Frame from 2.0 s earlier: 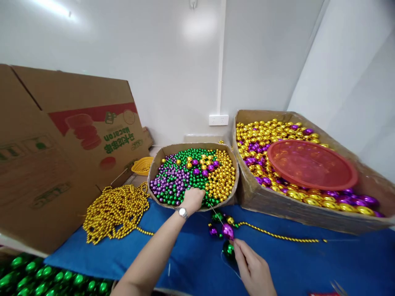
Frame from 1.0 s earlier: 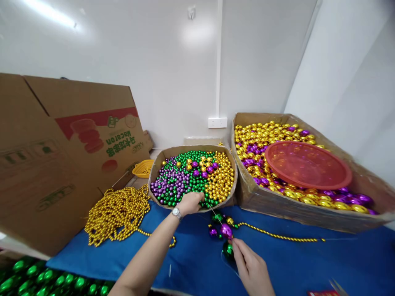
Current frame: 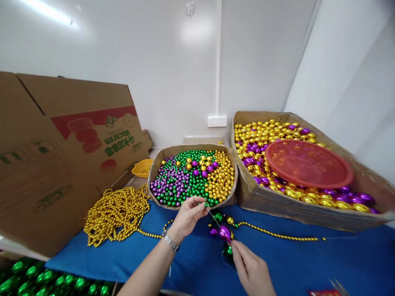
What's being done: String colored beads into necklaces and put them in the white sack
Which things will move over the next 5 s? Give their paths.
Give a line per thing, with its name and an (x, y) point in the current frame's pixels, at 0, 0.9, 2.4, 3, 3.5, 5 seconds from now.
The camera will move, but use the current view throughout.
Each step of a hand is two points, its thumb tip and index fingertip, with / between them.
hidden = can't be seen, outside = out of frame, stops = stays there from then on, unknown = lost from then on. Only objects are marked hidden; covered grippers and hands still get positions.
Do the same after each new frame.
long threaded beading needle: (218, 224) (222, 218) (219, 223) (218, 224) (218, 229) (210, 226)
small green bead: (206, 204) (223, 219) (219, 224) (218, 226) (217, 229) (216, 234)
medium gold bead: (189, 160) (191, 161) (201, 205) (200, 204) (205, 214) (207, 223)
left hand: (205, 204)/(204, 201) (195, 167)/(192, 164) (200, 206)/(204, 197) (200, 204)/(200, 198) (209, 217)/(207, 207) (194, 203)/(195, 201)

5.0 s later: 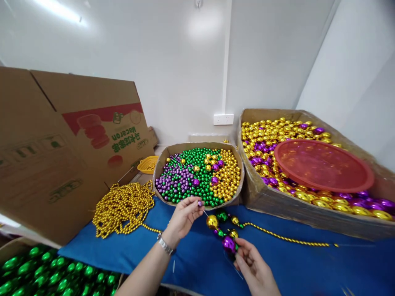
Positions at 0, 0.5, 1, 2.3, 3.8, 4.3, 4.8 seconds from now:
partly strung bead necklace: (227, 228) (228, 228) (228, 236) (237, 245) (212, 232) stops
long threaded beading needle: (215, 225) (216, 226) (216, 246) (352, 261) (301, 222) (259, 232) (240, 238)
small green bead: (221, 234) (222, 234) (221, 253) (272, 284) (217, 245) stops
medium gold bead: (212, 222) (212, 222) (214, 243) (283, 295) (226, 245) stops
small lilac bead: (200, 203) (204, 210) (209, 234) outside (236, 250) stops
left hand: (199, 201)/(200, 199) (203, 208)/(202, 204) (207, 230)/(208, 230) outside/(269, 267) unknown
right hand: (238, 252)/(235, 241) (239, 253)/(236, 242) (235, 272)/(231, 257) outside/(379, 264) (303, 250)/(291, 239) (271, 262)/(260, 251) (260, 272)/(249, 262)

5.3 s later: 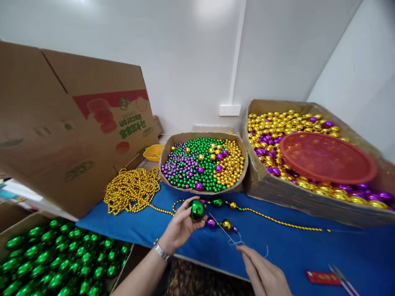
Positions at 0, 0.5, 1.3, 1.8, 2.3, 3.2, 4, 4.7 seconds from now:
long threaded beading needle: (222, 229) (222, 234) (221, 237) (225, 233) (235, 217) (238, 218) (243, 223) (236, 208)
large green bead: (197, 210) (202, 211) (205, 210) (218, 219) (242, 227) (247, 226) (247, 233) (255, 230)
small gold bead: hidden hidden hidden hidden (224, 182) (227, 200) hidden hidden
left hand: (193, 208)/(198, 198) (198, 205)/(202, 201) (206, 209)/(201, 196) (222, 227)/(216, 208) (230, 186)/(230, 180) (226, 199)/(228, 195) (245, 222)/(246, 224) (212, 189)/(212, 182)
right hand: (247, 259)/(237, 247) (249, 262)/(238, 250) (244, 263)/(233, 252) (244, 257)/(235, 247) (255, 249)/(247, 239) (261, 249)/(253, 239) (251, 237)/(244, 225) (251, 232)/(245, 230)

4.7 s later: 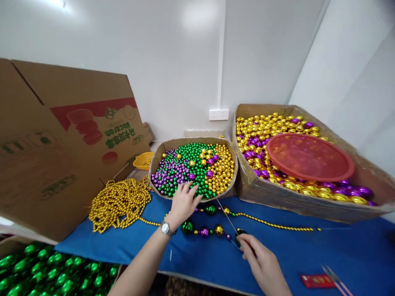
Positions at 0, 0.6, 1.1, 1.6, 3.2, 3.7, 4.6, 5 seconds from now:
long threaded beading needle: (227, 216) (218, 225) (220, 227) (222, 221) (225, 217) (226, 214) (225, 220) (222, 231)
medium purple bead: (196, 198) (202, 201) (207, 207) (225, 227) (231, 228) (231, 224) (230, 228) (229, 241)
small green bead: hidden hidden hidden (197, 191) (222, 212) (225, 212) (223, 216) (221, 229)
medium gold bead: (192, 163) (192, 163) (192, 163) (192, 163) (192, 163) (204, 170) (214, 201) (212, 213)
left hand: (202, 197)/(202, 191) (207, 207)/(207, 193) (211, 216)/(217, 204) (201, 193)/(204, 190) (202, 175)/(203, 171) (203, 167)/(205, 165) (213, 194)/(216, 193) (214, 211)/(213, 207)
right hand: (242, 242)/(236, 240) (237, 253)/(229, 246) (237, 252)/(229, 246) (239, 249)/(232, 242) (241, 244)/(235, 236) (241, 239)/(235, 232) (240, 245)/(235, 237) (240, 253)/(237, 245)

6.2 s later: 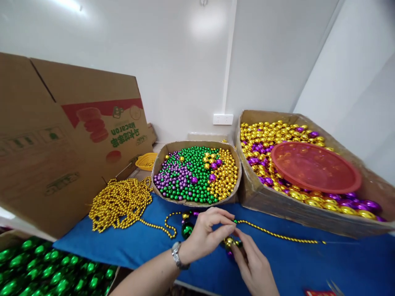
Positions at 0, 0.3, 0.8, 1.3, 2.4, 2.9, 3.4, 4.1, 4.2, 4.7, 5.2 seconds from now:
partly strung bead necklace: (209, 228) (209, 226) (209, 226) (209, 226) (210, 227) (211, 227) (215, 229) (217, 232) (217, 231) (210, 228) (209, 230)
long threaded beading needle: (235, 225) (235, 219) (245, 214) (220, 223) (251, 229) (287, 216) (362, 200) (380, 216) outside (348, 227) (309, 240)
medium gold bead: (223, 239) (223, 239) (223, 239) (223, 239) hidden hidden (231, 251) hidden hidden hidden hidden
small lilac bead: (233, 245) (233, 245) (233, 245) hidden hidden hidden (240, 252) (217, 246) (214, 246) (200, 242) (191, 244)
large green bead: hidden hidden hidden hidden hidden (248, 253) (252, 252) (256, 261) (250, 258) (211, 243) (200, 246)
small gold bead: hidden hidden hidden hidden hidden hidden hidden (272, 264) (266, 266) (225, 247) (208, 248)
medium purple bead: (231, 252) (232, 245) (233, 250) (233, 250) (235, 253) (251, 254) (260, 251) (281, 261) (277, 267) (234, 249) (219, 250)
small green bead: hidden hidden hidden hidden hidden hidden hidden hidden (287, 266) (243, 252) (226, 252)
medium gold bead: (229, 243) (236, 255) (238, 256) (238, 256) (243, 260) (262, 258) (287, 249) (299, 257) (299, 267) (254, 253) (239, 254)
small lilac bead: hidden hidden hidden (205, 197) (247, 258) (273, 260) (300, 246) (303, 253) (308, 263) (265, 255) (248, 258)
left hand: (234, 227)/(240, 228) (206, 195)/(207, 197) (193, 195)/(195, 192) (203, 194)/(205, 193) (253, 227)/(253, 231) (251, 267)/(251, 237) (241, 265)/(240, 248) (246, 264)/(247, 259) (238, 256)/(236, 254) (194, 270)/(201, 251) (208, 246)/(202, 243)
right hand: (235, 247)/(231, 230) (239, 242)/(232, 236) (246, 236)/(239, 229) (236, 248)/(229, 240) (248, 246)/(239, 238) (288, 239)/(275, 233) (338, 222)/(323, 218) (344, 233)/(330, 223) (352, 234)/(335, 223) (333, 245)/(317, 233) (293, 258)/(279, 250)

